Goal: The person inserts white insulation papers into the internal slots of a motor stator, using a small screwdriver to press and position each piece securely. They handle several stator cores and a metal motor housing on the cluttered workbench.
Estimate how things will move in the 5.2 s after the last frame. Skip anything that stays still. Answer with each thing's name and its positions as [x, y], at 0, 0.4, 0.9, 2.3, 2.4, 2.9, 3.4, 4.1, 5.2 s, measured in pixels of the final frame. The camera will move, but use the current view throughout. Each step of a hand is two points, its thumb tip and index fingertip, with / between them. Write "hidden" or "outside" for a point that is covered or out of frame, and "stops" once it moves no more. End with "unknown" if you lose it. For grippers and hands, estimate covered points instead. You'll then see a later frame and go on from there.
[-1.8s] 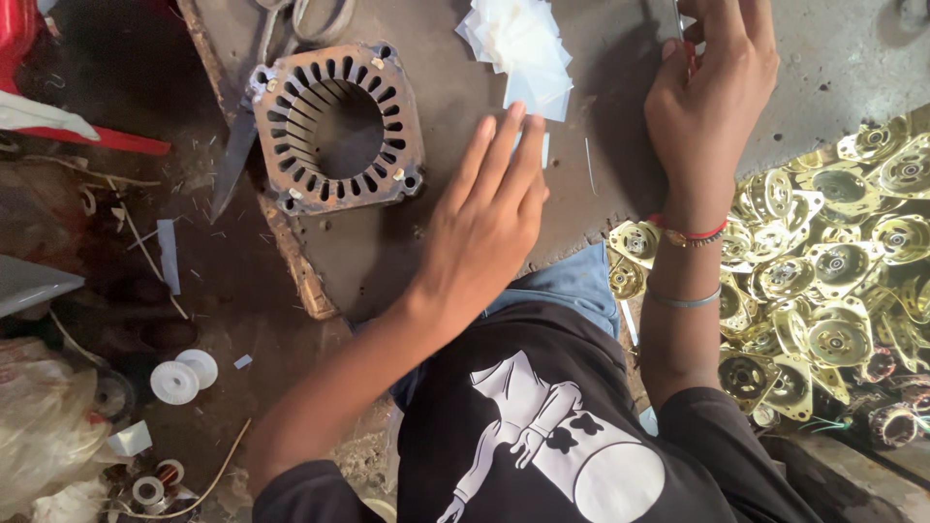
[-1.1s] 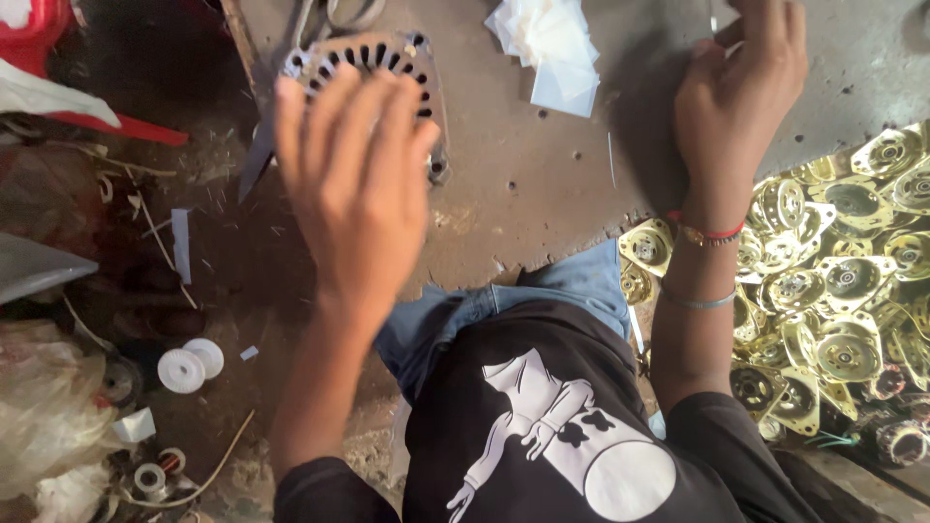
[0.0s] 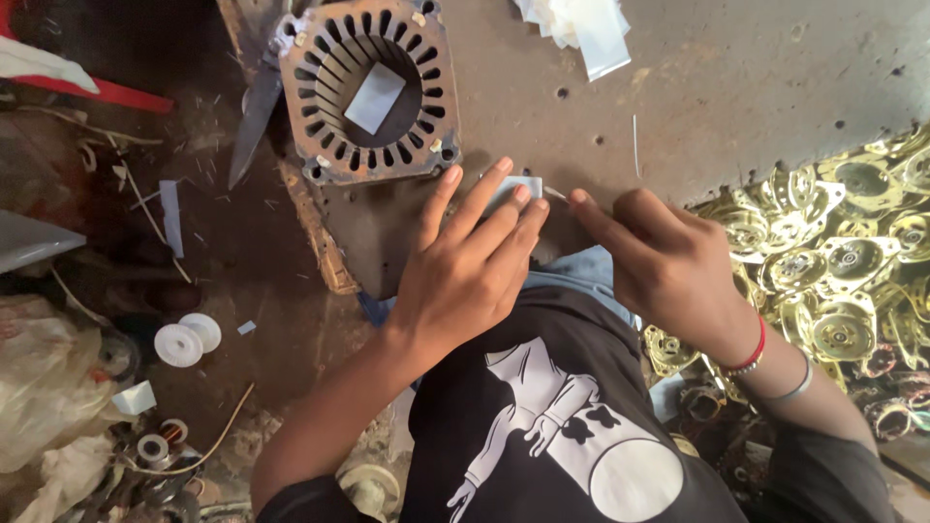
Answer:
small red-handled screwdriver: [564, 198] [552, 180] [543, 262] [673, 180] [686, 171] [616, 205] [644, 209] [646, 232] [587, 214]
white insulation paper: [514, 193] [510, 191] [501, 211] [546, 245] [554, 232] [549, 257] [566, 245] [567, 241] [523, 214]
left hand: [523, 245]/[537, 207] [531, 251]/[531, 201] [539, 232]/[525, 205] [522, 255]/[538, 235] [535, 229]/[552, 201] [555, 244]/[551, 176] [552, 228]/[558, 212] [550, 226]/[554, 215] [539, 251]/[544, 221]
right hand: [627, 253]/[574, 201] [617, 243]/[562, 179] [598, 270]/[550, 261] [623, 219]/[620, 185] [640, 213]/[607, 194] [586, 251]/[562, 217] [588, 226]/[594, 216] [580, 236]/[585, 219] [635, 249]/[601, 212]

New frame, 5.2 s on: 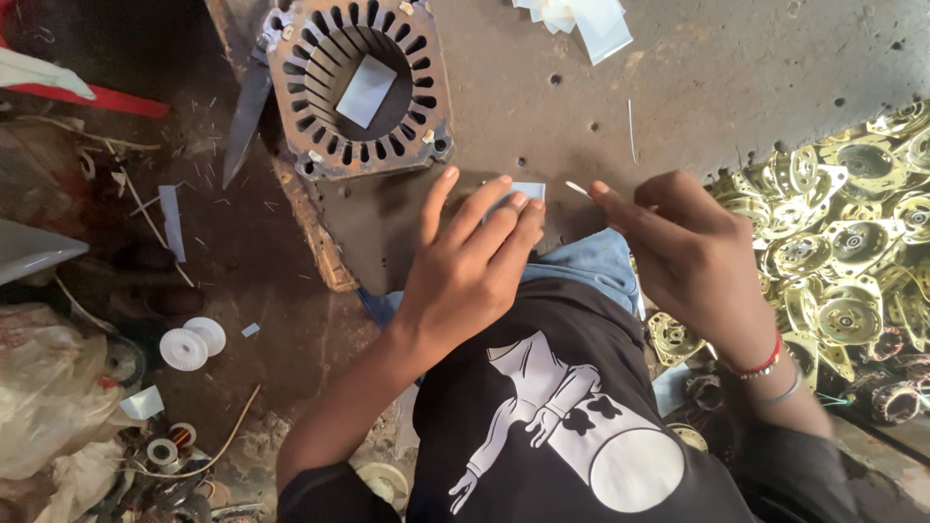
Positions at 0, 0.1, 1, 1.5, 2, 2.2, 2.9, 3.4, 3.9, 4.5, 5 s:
small red-handled screwdriver: [584, 192] [570, 187] [558, 201] [556, 219] [614, 165] [630, 157] [704, 165] [694, 154] [693, 156] [666, 190] [641, 222]
white insulation paper: [520, 196] [523, 201] [522, 191] [523, 205] [522, 243] [497, 215] [394, 99] stops
white insulation paper: [604, 32] [604, 32] [604, 32] [604, 32] [604, 32] [604, 32] [558, 80] [542, 126] [527, 183] [550, 239] [566, 296]
left hand: [536, 231]/[540, 200] [537, 235]/[545, 202] [529, 226]/[536, 185] [530, 268]/[540, 230] [528, 255]/[538, 249] [380, 111]/[387, 77] [572, 171]/[576, 106] [576, 221]/[554, 128] [554, 242]/[545, 185] [542, 242]/[553, 199] [550, 261]/[562, 221]
right hand: [633, 227]/[597, 189] [639, 227]/[584, 185] [607, 215]/[577, 208] [635, 239]/[570, 215] [629, 172]/[615, 162] [642, 170]/[628, 150] [726, 162]/[711, 143] [703, 160]/[686, 150] [697, 169]/[677, 153] [659, 207]/[630, 192] [586, 255]/[583, 252]

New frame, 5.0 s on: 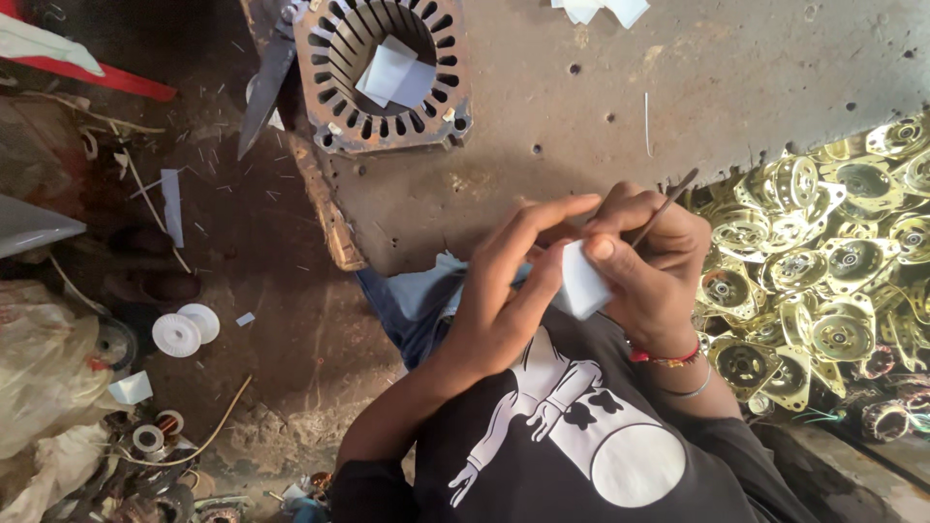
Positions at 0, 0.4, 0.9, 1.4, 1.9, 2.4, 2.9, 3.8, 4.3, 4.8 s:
small red-handled screwdriver: [657, 215] [652, 258] [644, 235] [638, 216] [597, 175] [578, 173] [573, 180] [566, 265] [611, 217] [567, 165]
white insulation paper: [583, 280] [572, 253] [571, 250] [563, 198] [537, 182] [529, 176] [530, 178] [532, 167] [537, 186] [533, 175]
left hand: [566, 248]/[580, 208] [553, 251]/[553, 235] [551, 250]/[551, 238] [544, 205]/[563, 171] [557, 227]/[557, 186] [545, 204]/[551, 185] [536, 207]/[549, 185] [522, 200]/[521, 163] [544, 232]/[558, 194] [544, 219]/[552, 170]
right hand: [601, 245]/[597, 243] [583, 246]/[591, 240] [579, 247]/[589, 236] [593, 226]/[584, 205] [641, 216]/[613, 173] [649, 211]/[592, 172] [631, 212]/[582, 170] [610, 296]/[582, 264] [636, 230]/[617, 206] [627, 215]/[577, 166]

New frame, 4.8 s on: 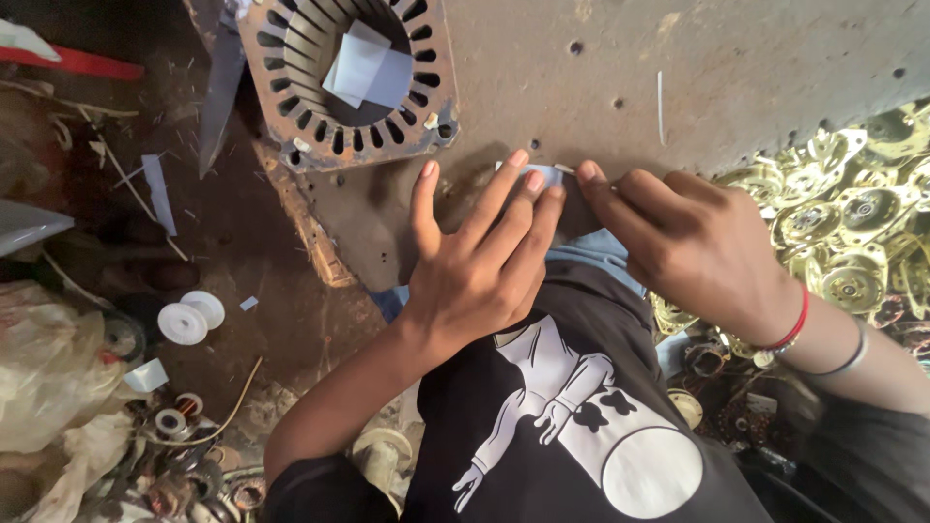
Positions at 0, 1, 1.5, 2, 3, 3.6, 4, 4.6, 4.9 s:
small red-handled screwdriver: [570, 171] [742, 150] [747, 146] [617, 160] [571, 197] [645, 223] [564, 183] [546, 177] [538, 181]
white insulation paper: [532, 179] [348, 67] [335, 81] stops
white insulation paper: hidden hidden outside [522, 177] [524, 168] [531, 171] [508, 191] stops
left hand: [546, 233]/[553, 181] [332, 111]/[310, 23] [622, 76]/outside [555, 242]/[544, 189] [550, 226]/[560, 153] [518, 215]/[542, 180] [517, 230]/[539, 190] [514, 231]/[527, 199] [510, 231]/[521, 204]
right hand: [638, 225]/[581, 174] [754, 157]/[748, 118] [759, 159]/[741, 126] [665, 178]/[650, 154] [638, 213]/[580, 192] [707, 251]/[659, 223] [643, 231]/[574, 183] [607, 220]/[552, 173] [606, 212]/[554, 178]

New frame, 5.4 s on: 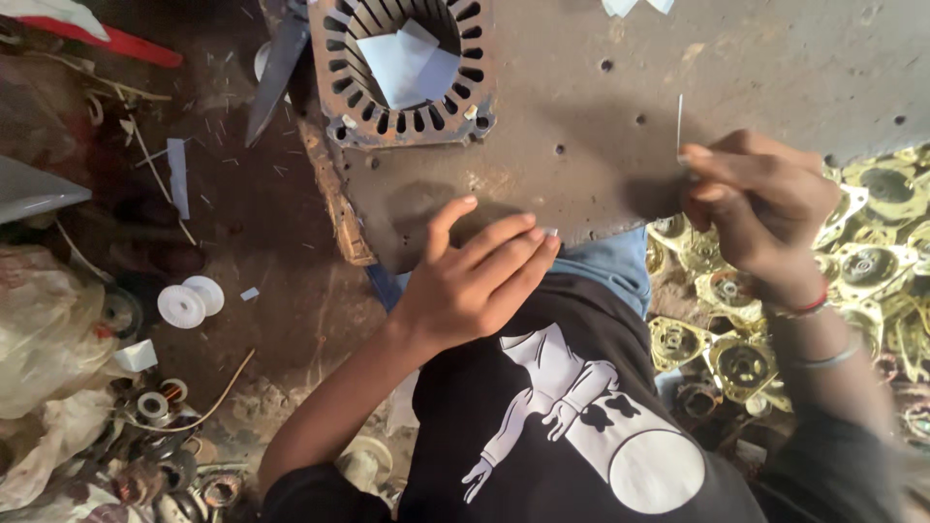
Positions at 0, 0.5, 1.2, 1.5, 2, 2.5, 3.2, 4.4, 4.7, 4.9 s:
small red-handled screwdriver: [686, 164] [736, 173] [748, 192] [586, 198] [573, 175] [556, 245] [581, 185] [683, 148] [696, 150] [726, 149]
white insulation paper: [546, 234] [511, 164] [439, 22] stops
white insulation paper: hidden hidden [546, 162] [529, 187] [530, 180] [521, 184] [536, 188] [524, 225] [507, 186] [495, 157]
left hand: [544, 259]/[559, 236] [465, 88]/[493, 18] [576, 230]/[574, 171] [542, 227]/[561, 195] [541, 222]/[552, 181] [556, 216]/[553, 179] [545, 221]/[560, 193] [543, 251]/[558, 237] [403, 50]/outside [484, 96]/[514, 47]
right hand: [698, 185]/[680, 172] [744, 192]/[733, 147] [753, 204]/[749, 152] [649, 235]/[603, 194] [639, 233]/[582, 172] [621, 253]/[566, 236] [650, 230]/[594, 185] [696, 163]/[682, 129] [705, 164]/[687, 139] [736, 160]/[720, 128]

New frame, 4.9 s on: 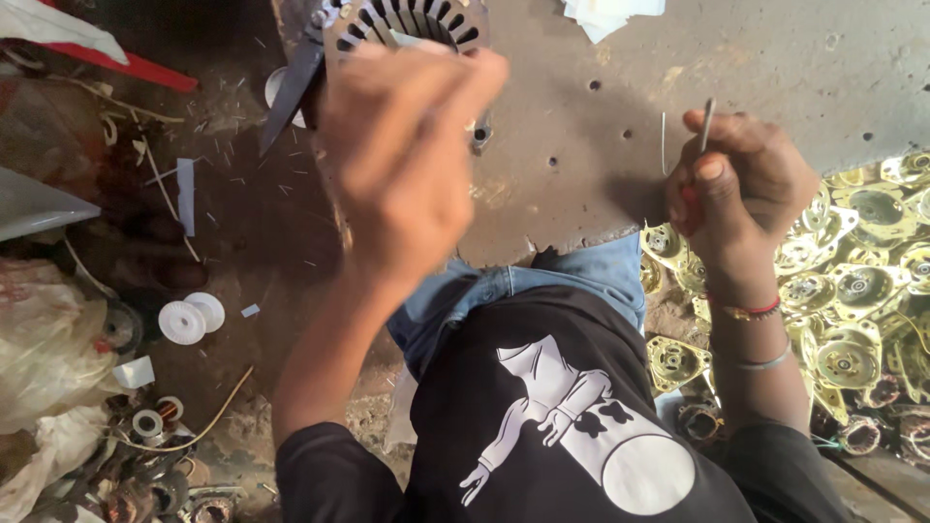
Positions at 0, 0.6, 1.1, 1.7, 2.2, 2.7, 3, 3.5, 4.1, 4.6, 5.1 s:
small red-handled screwdriver: [700, 157] [714, 148] [597, 179] [590, 198] [604, 285] [595, 183] [571, 205] [567, 220] [708, 167] [733, 167] [607, 184]
white insulation paper: [480, 168] [432, 67] [432, 67] [432, 67] [432, 67] [432, 67] [432, 67] [432, 67] hidden hidden hidden
white insulation paper: hidden [618, 103] [553, 191] [551, 175] [548, 184] [539, 199] [537, 196] [532, 193] [483, 134] [429, 69] [429, 69]
left hand: [463, 109]/[487, 63] [597, 174]/[629, 116] [551, 225]/[575, 197] [559, 226]/[576, 168] [523, 217]/[528, 216] [548, 239]/[559, 207] [541, 246]/[551, 205] [550, 245]/[557, 180] [440, 78]/[442, 17] [704, 82]/outside [548, 242]/[557, 205]
right hand: [709, 167]/[695, 137] [725, 159]/[714, 127] [663, 221]/[614, 174] [646, 221]/[599, 193] [653, 291]/[617, 274] [661, 227]/[615, 182] [642, 241]/[581, 199] [622, 231]/[586, 213] [714, 180]/[710, 150] [739, 173]/[728, 141] [657, 211]/[641, 181]

